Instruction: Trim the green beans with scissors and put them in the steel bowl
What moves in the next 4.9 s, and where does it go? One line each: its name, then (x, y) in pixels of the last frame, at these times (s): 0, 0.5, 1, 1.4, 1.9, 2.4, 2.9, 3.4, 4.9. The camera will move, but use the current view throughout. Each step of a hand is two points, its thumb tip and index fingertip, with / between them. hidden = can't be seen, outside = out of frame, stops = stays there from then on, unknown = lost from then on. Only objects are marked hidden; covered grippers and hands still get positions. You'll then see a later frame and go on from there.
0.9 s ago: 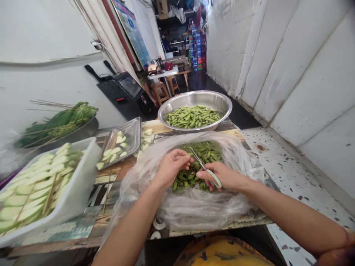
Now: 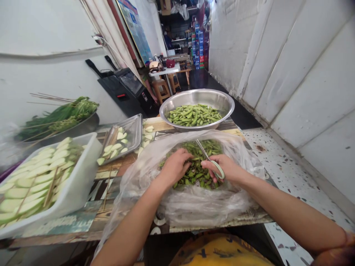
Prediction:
scissors with pale green handles: (211, 162) (210, 166) (209, 166) (209, 168) (210, 164) (209, 166) (208, 169) (209, 167) (211, 163)
left hand: (191, 163)/(196, 160) (194, 160)/(195, 162) (191, 154)/(186, 155) (196, 156)/(187, 159) (176, 151)/(173, 150) (185, 154)/(185, 154) (195, 157)/(191, 158) (194, 156)/(191, 156) (192, 158)/(192, 158)
right hand: (199, 164)/(207, 171) (199, 171)/(209, 178) (198, 169)/(202, 177) (197, 170)/(203, 179) (199, 166)/(203, 175) (198, 170)/(207, 177) (198, 175)/(207, 179) (199, 173)/(209, 178) (199, 166)/(208, 174)

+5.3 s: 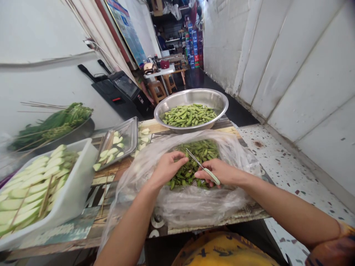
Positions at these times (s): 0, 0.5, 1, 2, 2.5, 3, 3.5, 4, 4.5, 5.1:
scissors with pale green handles: (204, 168) (204, 167) (205, 166) (203, 172) (206, 160) (203, 166) (201, 171) stops
handful of green bean pods: hidden hidden (176, 163) (167, 120) hidden hidden hidden hidden hidden hidden
left hand: (189, 158)/(188, 160) (190, 160)/(190, 160) (186, 154)/(184, 155) (175, 113)/(175, 113) (171, 174)/(178, 163) (176, 158)/(177, 154) (189, 161)/(185, 159) (189, 161)/(187, 159) (184, 157)/(183, 156) (186, 157)/(183, 156)
right hand: (194, 177)/(202, 179) (194, 173)/(208, 177) (193, 171)/(205, 179) (194, 178)/(207, 182) (194, 164)/(205, 172) (193, 170)/(204, 177) (192, 179)/(199, 181) (191, 178)/(205, 182) (191, 178)/(199, 180) (191, 176)/(198, 180)

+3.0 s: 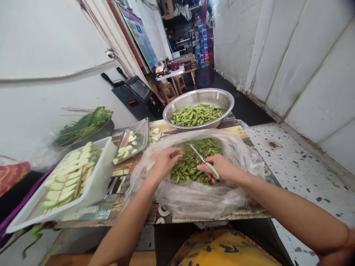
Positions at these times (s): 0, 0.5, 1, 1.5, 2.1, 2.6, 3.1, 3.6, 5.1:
left hand: (182, 156)/(183, 152) (193, 159)/(189, 156) (193, 158)/(192, 157) (188, 154)/(187, 153) (190, 154)/(188, 154) (179, 153)/(177, 151) (184, 158)/(186, 154) (189, 157)/(188, 164) (179, 157)/(178, 153)
right hand: (196, 167)/(206, 174) (195, 175)/(203, 177) (194, 174)/(208, 179) (193, 174)/(202, 177) (194, 172)/(201, 176) (194, 170)/(207, 176) (195, 169)/(206, 175) (195, 175)/(203, 178) (196, 164)/(203, 172)

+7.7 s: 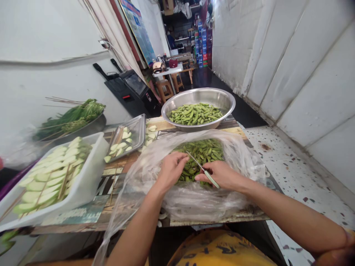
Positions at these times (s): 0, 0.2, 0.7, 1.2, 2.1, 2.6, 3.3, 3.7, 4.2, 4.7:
green bean pod: hidden hidden hidden hidden hidden hidden (188, 150) (190, 154) (194, 162) (191, 164)
left hand: (188, 158)/(191, 160) (188, 159)/(191, 162) (185, 154)/(182, 152) (196, 159)/(190, 158) (188, 162)/(187, 161) (184, 158)/(184, 158) (183, 155)/(183, 155) (188, 159)/(186, 158) (192, 158)/(192, 160) (190, 164)/(191, 168)
right hand: (195, 178)/(205, 179) (195, 179)/(204, 179) (196, 171)/(207, 178) (194, 176)/(207, 181) (197, 170)/(208, 176) (196, 171)/(209, 176) (197, 169)/(207, 177) (196, 167)/(208, 177) (195, 174)/(207, 177) (196, 178)/(206, 178)

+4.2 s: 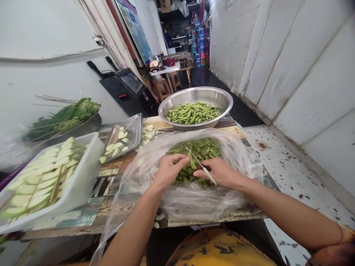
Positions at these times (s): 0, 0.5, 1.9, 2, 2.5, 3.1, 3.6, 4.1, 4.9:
green bean pod: (191, 162) (189, 164) (166, 155) (163, 155) hidden hidden hidden hidden hidden
left hand: (190, 158)/(190, 159) (188, 163)/(189, 168) (168, 149)/(167, 152) (164, 149)/(164, 151) (172, 173)/(170, 169) (186, 164)/(186, 160) (184, 153)/(181, 158) (190, 161)/(188, 163) (191, 156)/(188, 158)
right hand: (193, 173)/(205, 176) (193, 178)/(204, 177) (194, 167)/(203, 175) (195, 166)/(201, 173) (195, 169)/(207, 177) (195, 170)/(204, 177) (194, 173)/(206, 178) (193, 178)/(206, 181) (193, 174)/(203, 179)

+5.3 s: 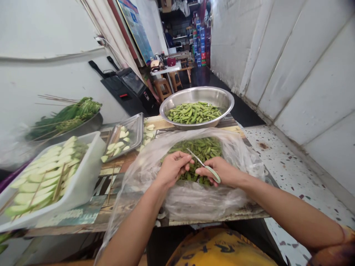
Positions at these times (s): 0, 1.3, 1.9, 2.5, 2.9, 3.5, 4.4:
left hand: (193, 156)/(189, 159) (191, 161)/(189, 162) (190, 157)/(185, 158) (192, 155)/(182, 160) (179, 155)/(179, 151) (182, 159)/(183, 163) (187, 158)/(181, 166)
right hand: (195, 172)/(209, 178) (196, 176)/(204, 178) (195, 171)/(207, 178) (193, 173)/(206, 182) (197, 162)/(201, 171) (195, 174)/(207, 180) (195, 174)/(208, 179)

